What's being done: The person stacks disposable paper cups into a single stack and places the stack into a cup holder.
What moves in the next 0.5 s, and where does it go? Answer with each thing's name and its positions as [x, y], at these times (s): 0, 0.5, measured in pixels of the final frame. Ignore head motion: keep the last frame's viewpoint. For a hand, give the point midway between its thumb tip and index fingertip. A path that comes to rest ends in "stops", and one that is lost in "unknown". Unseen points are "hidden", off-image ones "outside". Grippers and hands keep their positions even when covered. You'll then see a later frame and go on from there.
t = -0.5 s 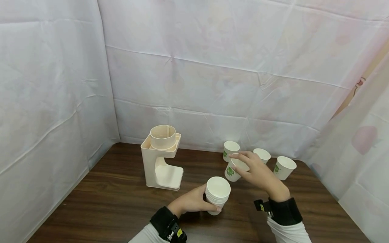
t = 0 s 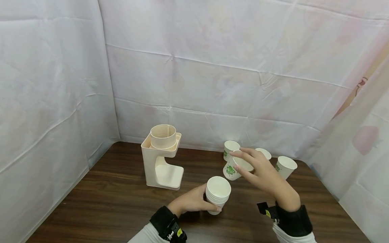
right hand: [233, 163] [228, 169]

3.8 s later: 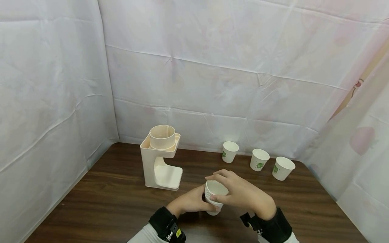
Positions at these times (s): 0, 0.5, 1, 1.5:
right hand: [208, 190] [219, 190] [230, 177] [231, 166]

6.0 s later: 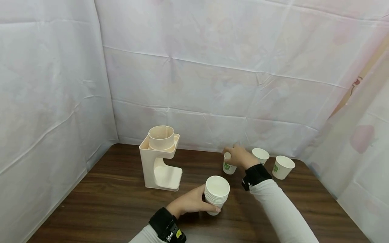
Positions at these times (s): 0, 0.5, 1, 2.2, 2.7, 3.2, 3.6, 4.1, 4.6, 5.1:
white paper cup with green logo: [229, 164] [229, 165] [231, 167] [234, 170] [236, 166] [230, 170] [223, 175] [221, 179] [217, 184] [215, 187]
right hand: [223, 158] [224, 158] [227, 160] [230, 163] [231, 162] [223, 170] [216, 176] [212, 180] [208, 187] [206, 192]

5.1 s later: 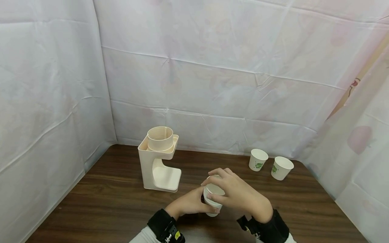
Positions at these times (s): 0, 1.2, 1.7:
right hand: [205, 193] [224, 176] [239, 165]

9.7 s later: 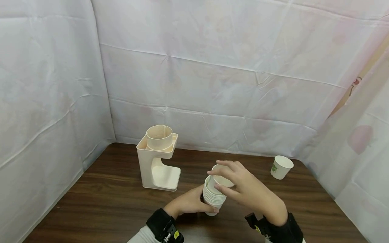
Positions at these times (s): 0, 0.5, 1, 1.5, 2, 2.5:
white paper cup with green logo: [221, 180] [218, 183] stops
right hand: [212, 182] [207, 187] [206, 192] [206, 191] [214, 188] [231, 177]

